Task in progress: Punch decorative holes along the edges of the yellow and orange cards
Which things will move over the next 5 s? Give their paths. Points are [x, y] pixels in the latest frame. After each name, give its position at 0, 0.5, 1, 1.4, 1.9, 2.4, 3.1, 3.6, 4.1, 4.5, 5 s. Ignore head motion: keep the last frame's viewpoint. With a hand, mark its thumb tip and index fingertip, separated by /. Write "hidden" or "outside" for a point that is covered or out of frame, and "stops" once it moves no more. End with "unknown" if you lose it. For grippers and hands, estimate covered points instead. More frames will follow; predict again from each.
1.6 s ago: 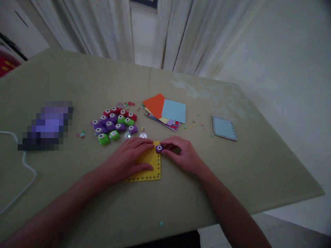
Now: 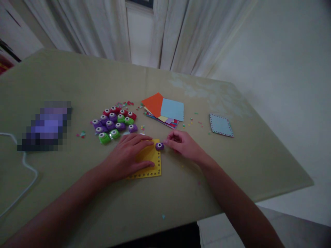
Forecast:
purple craft punch: [160, 146] [159, 147] [158, 146] [158, 147] [158, 146] [179, 137] [188, 129] stops
purple craft punch: [133, 128] [133, 128] [133, 128] [133, 128] [133, 128] [133, 128] [133, 129] [168, 136] [161, 138] [159, 140] [157, 139]
right hand: [161, 142]/[166, 143] [155, 145]/[161, 143] [155, 146]/[161, 143] [156, 147]/[164, 142] [155, 147]/[163, 141] [177, 136]/[178, 136] [135, 130]/[132, 128] [169, 139]/[168, 134] [161, 142]/[160, 138] [159, 143]/[159, 138] [158, 142]/[156, 137]

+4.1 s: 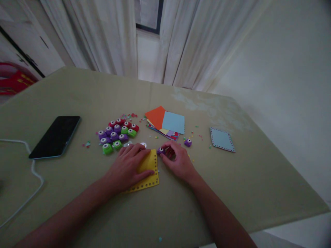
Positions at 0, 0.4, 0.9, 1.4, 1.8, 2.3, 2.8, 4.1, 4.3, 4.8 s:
right hand: [161, 155]/[161, 150] [159, 156]/[159, 150] [158, 155]/[157, 150] [158, 155]/[156, 150] [158, 155]/[156, 150] [159, 154]/[156, 150] [160, 152]/[159, 147] [156, 148]/[158, 145] stops

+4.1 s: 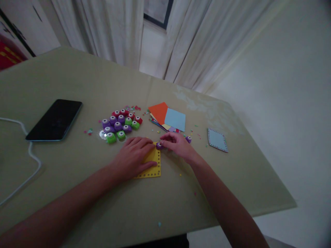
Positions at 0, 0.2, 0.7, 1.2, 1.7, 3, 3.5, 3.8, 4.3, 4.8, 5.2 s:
yellow card: [147, 159] [147, 159] [147, 159] [147, 159] [147, 159] [148, 160] [146, 158] [146, 160] [146, 161] [145, 165] [145, 166]
purple craft punch: [159, 145] [159, 146] [160, 145] [160, 145] [160, 145] [186, 141] stops
green craft punch: [136, 125] [136, 125] [136, 125] [136, 125] [136, 125] [136, 125] [157, 132] [166, 141] [166, 139] [164, 138] [179, 140]
left hand: [156, 161]/[156, 148] [156, 161]/[156, 147] [156, 162]/[156, 147] [156, 162]/[155, 147] [155, 161]/[155, 147] [150, 162]/[160, 157] [154, 165]/[157, 155] [153, 159]/[155, 146] [152, 158]/[155, 148] [150, 154]/[151, 151] [152, 156]/[151, 150]
right hand: [159, 142]/[160, 140] [159, 142]/[160, 140] [158, 142]/[161, 140] [157, 143]/[161, 143] [156, 144]/[162, 143] [148, 131]/[144, 125] [158, 133]/[155, 130] [168, 144]/[165, 139] [167, 142]/[166, 136] [164, 140]/[164, 137] [178, 142]/[179, 140]

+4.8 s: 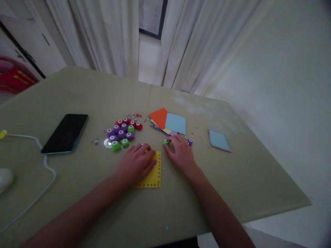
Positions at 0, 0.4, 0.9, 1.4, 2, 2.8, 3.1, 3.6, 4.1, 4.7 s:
yellow card: [149, 170] [149, 171] [152, 169] [148, 170] [147, 172] [153, 159] [152, 158] [152, 154] stops
green craft punch: [166, 143] [180, 144] stops
red craft punch: [139, 126] [139, 126] [138, 126] [167, 145] [164, 150] [169, 152] [170, 152] [171, 150] [171, 152] [170, 155]
left hand: [154, 160]/[154, 156] [155, 161]/[154, 155] [157, 165]/[157, 154] [157, 162]/[155, 152] [156, 162]/[154, 152] [157, 168]/[159, 153] [155, 166]/[159, 152] [155, 160]/[156, 149] stops
right hand: [166, 145]/[166, 141] [180, 146]/[181, 143] [139, 129]/[136, 123] [167, 147]/[164, 145] [164, 154]/[162, 149] [170, 157]/[167, 152] [171, 157]/[168, 152] [170, 155]/[170, 149] [171, 157]/[170, 151] [173, 160]/[169, 154]

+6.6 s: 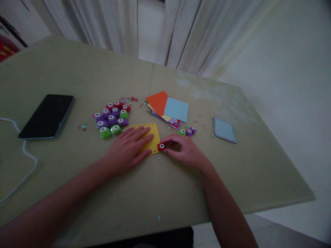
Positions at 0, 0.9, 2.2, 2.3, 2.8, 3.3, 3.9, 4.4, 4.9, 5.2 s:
yellow card: [144, 141] [144, 141] [144, 141] [144, 141] [144, 141] [144, 141] [144, 141] [144, 141] [148, 152] [148, 152]
red craft punch: [161, 147] [161, 147] [161, 148] [161, 148] [161, 148] [161, 147] [162, 148] [181, 140] [184, 141] [184, 141]
purple craft punch: [123, 122] [123, 122] [123, 122] [123, 122] [123, 122] [123, 122] [123, 122] [123, 122] [123, 122] [139, 124]
right hand: [163, 149]/[160, 145] [161, 145]/[161, 142] [160, 147]/[161, 141] [160, 148]/[161, 141] [159, 148]/[162, 142] [159, 147]/[167, 144] [161, 147]/[166, 145] [180, 140]/[176, 141] [130, 124]/[119, 123] [138, 127]/[135, 124]

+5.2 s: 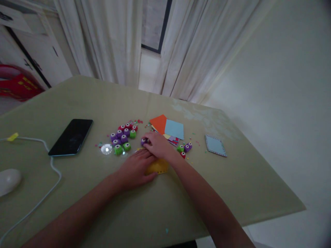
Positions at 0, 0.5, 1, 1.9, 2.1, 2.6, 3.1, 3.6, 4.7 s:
yellow card: [154, 165] [153, 155] [154, 155] [154, 155] [154, 155] [153, 155] [153, 155] [153, 155] [152, 157]
purple craft punch: [144, 142] [170, 149] [169, 152] [168, 156] [168, 155] [167, 155] [167, 155] [166, 158] [165, 161]
left hand: [155, 172]/[160, 159] [154, 159]/[156, 150] [155, 160]/[156, 151] [154, 160]/[157, 151] [155, 160]/[157, 151] [155, 161]/[158, 152] [154, 161]/[158, 152] [155, 160]/[159, 152] [155, 163]/[156, 153]
right hand: [144, 144]/[142, 142] [168, 153]/[170, 148] [168, 156]/[169, 149] [171, 160]/[167, 153] [171, 160]/[166, 152] [169, 158]/[167, 152] [170, 158]/[166, 152] [169, 161]/[165, 156] [167, 165]/[163, 160]

